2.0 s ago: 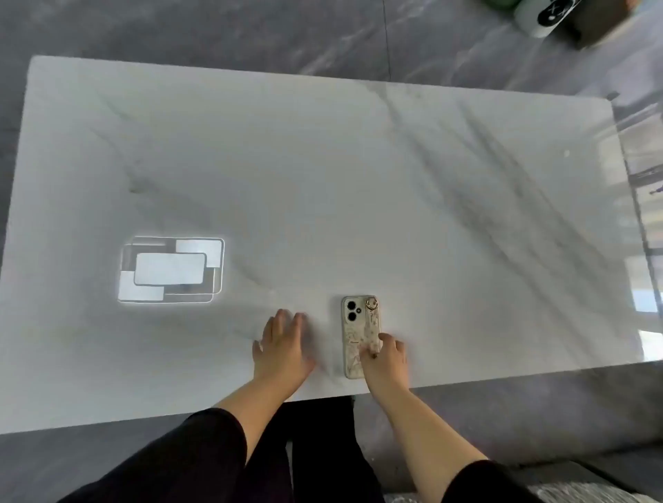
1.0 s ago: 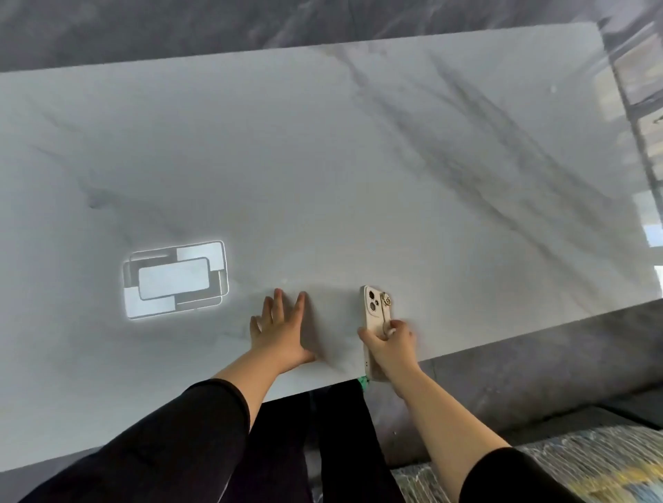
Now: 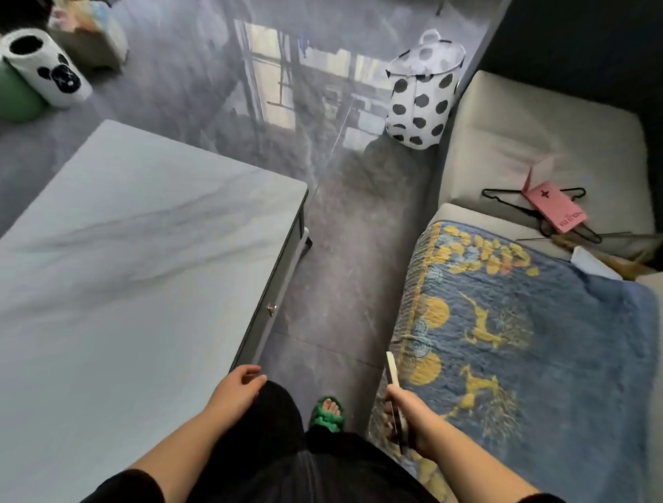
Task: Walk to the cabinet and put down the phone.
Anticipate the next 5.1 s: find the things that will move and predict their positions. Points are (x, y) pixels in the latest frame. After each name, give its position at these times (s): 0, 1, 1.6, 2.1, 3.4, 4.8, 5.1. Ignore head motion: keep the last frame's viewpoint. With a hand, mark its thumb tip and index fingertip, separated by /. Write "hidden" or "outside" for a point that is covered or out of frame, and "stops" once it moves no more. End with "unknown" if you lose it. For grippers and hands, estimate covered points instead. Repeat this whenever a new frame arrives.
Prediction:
phone in a beige patterned case: (397, 402) (450, 124) (315, 21) outside outside outside outside
left hand: (265, 382)/(261, 374) (345, 113)/(347, 115) (270, 95)/(273, 101) (179, 42)/(183, 48) outside outside outside
right hand: (384, 398)/(389, 406) (440, 139)/(443, 140) (313, 46)/(316, 51) (242, 2)/(248, 9) outside outside outside

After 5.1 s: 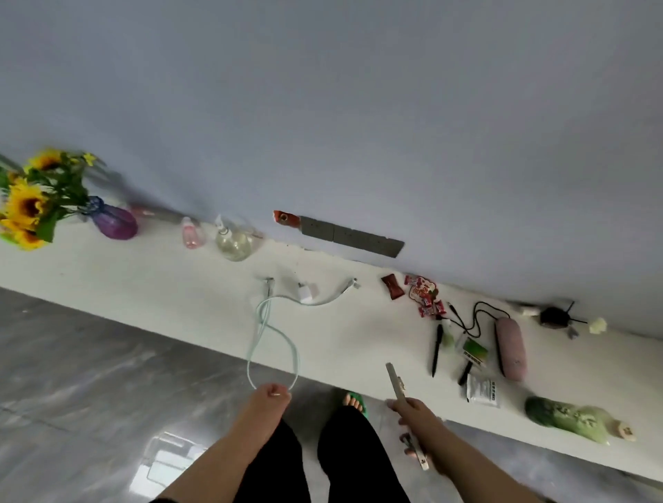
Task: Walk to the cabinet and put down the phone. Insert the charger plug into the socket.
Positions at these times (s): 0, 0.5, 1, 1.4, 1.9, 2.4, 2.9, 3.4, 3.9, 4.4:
phone in a beige patterned case: (407, 415) (351, 318) (352, 312) (350, 311) (326, 307) stops
white charger plug: (305, 292) (305, 292) (305, 292) (305, 292) (305, 292) (305, 292) (305, 284) (310, 240) (310, 236) (312, 234)
left hand: (294, 396)/(292, 398) (324, 336)/(293, 313) (336, 342)/(293, 299) (337, 340)/(294, 297) (328, 333)/(283, 289) (298, 311)/(288, 288) (304, 323)/(284, 278) stops
right hand: (388, 403)/(394, 410) (349, 342)/(370, 341) (342, 333)/(373, 328) (341, 330)/(371, 330) (334, 322)/(366, 317) (317, 309)/(326, 303) (301, 283)/(303, 287) (307, 243)/(303, 243) (311, 236)/(304, 237) (311, 233)/(310, 236)

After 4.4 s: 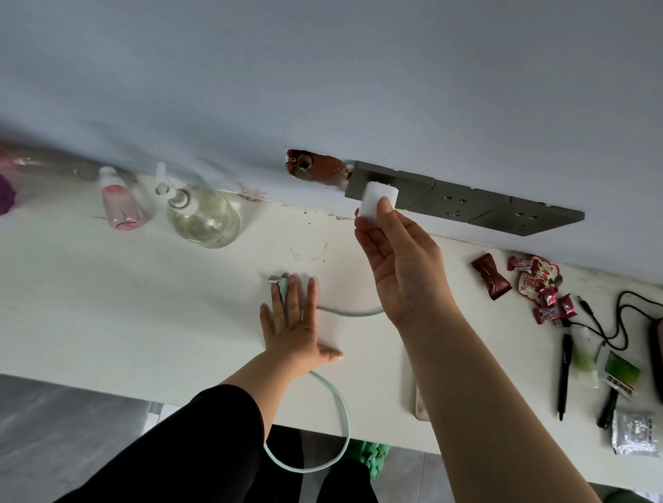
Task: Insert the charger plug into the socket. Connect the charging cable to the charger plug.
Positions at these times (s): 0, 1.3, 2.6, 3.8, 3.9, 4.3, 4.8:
pale green charging cable: (319, 378) (319, 378) (278, 363) (272, 367) (272, 367) (269, 367) (274, 365)
left hand: (344, 356)/(308, 279) (347, 353)/(306, 279) (278, 300)/(247, 269) (271, 309)/(233, 271) (272, 309)/(233, 271) (271, 307)/(229, 272) (262, 309)/(232, 272)
right hand: (384, 202)/(371, 206) (407, 295)/(416, 300) (372, 236)/(352, 244) (372, 223)/(353, 229) (371, 222)/(354, 227) (375, 218)/(353, 224) (255, 318)/(246, 312)

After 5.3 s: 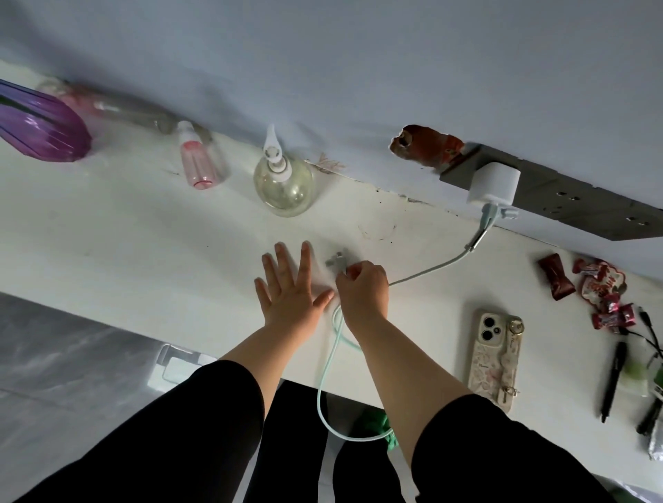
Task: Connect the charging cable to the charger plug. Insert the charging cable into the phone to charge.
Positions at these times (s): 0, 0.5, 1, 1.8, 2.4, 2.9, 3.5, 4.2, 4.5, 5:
phone in a beige patterned case: (494, 361) (494, 361) (494, 361) (508, 367) (556, 352) outside hidden hidden hidden hidden
pale green charging cable: (340, 334) (386, 393) (487, 422) (454, 410) (493, 420) outside hidden hidden hidden outside
left hand: (331, 286)/(301, 243) (343, 317)/(340, 299) (582, 383)/(598, 360) (485, 355)/(525, 350) (537, 375)/(550, 319) outside unknown
right hand: (345, 275)/(346, 275) (378, 332)/(381, 330) (567, 415)/(568, 419) (560, 414)/(552, 412) (619, 420)/(596, 416) unknown

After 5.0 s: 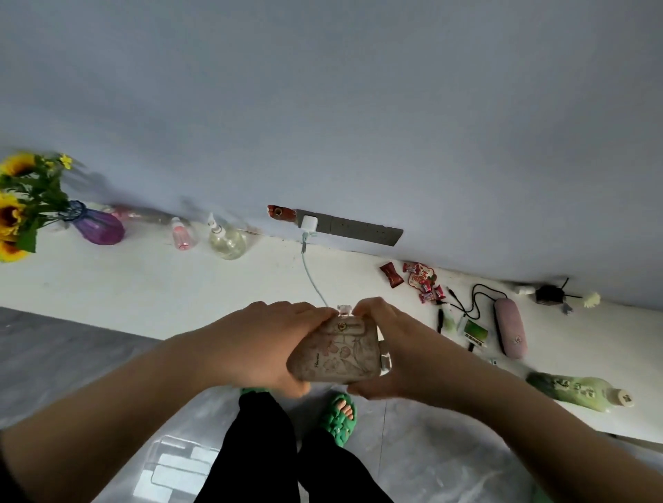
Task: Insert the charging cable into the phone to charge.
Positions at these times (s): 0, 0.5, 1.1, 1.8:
phone in a beige patterned case: (326, 351) (247, 321) (240, 296) (246, 291)
pale green charging cable: (316, 288) (280, 297) (285, 325) (286, 333)
left hand: (313, 389)/(339, 322) (223, 276)/(232, 298) (209, 272)/(222, 281) (212, 278)/(220, 280)
right hand: (345, 396)/(347, 318) (278, 305)/(259, 337) (268, 292)/(262, 301) (273, 290)/(273, 299)

